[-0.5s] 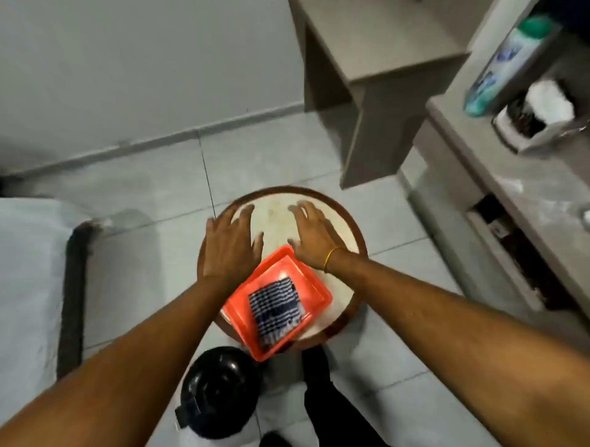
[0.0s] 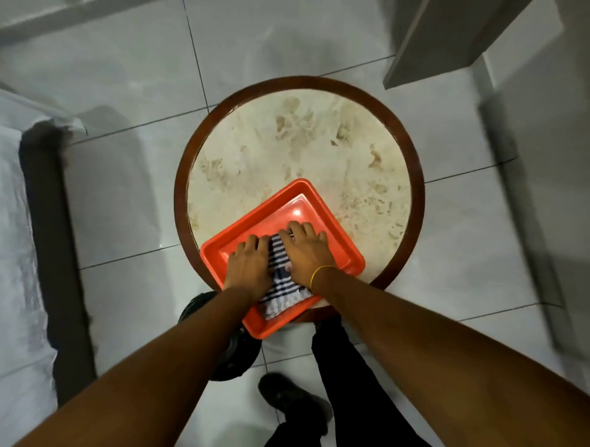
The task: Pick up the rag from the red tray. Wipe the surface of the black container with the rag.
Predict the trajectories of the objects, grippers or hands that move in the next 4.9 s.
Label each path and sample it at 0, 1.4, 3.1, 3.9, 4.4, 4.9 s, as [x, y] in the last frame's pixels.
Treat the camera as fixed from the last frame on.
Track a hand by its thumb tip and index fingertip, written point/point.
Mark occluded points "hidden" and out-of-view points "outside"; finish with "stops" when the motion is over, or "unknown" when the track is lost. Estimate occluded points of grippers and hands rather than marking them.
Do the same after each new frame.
blue and white checkered rag: [281, 275] [193, 336] [231, 347] [233, 352] [222, 356] [238, 350]
left hand: [269, 275]/[266, 243] [213, 362]/[201, 335] [169, 351]/[181, 352] [172, 340]/[184, 351] [178, 341]/[184, 354] [188, 350]/[187, 350]
right hand: [291, 272]/[285, 234] [215, 354]/[201, 332] [218, 351]/[255, 340] [241, 373]/[227, 380] [217, 380]/[201, 377] [241, 376]/[224, 381]

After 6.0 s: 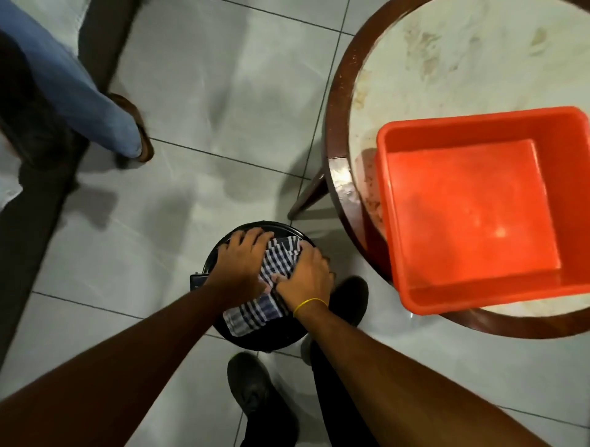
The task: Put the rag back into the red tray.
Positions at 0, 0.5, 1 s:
blue and white checkered rag: [265, 284] [266, 226] outside
left hand: [269, 290]/[267, 235] [260, 240]/[255, 228] [486, 192]/[531, 140]
right hand: [273, 276]/[298, 246] [288, 244]/[284, 225] outside/[559, 188]

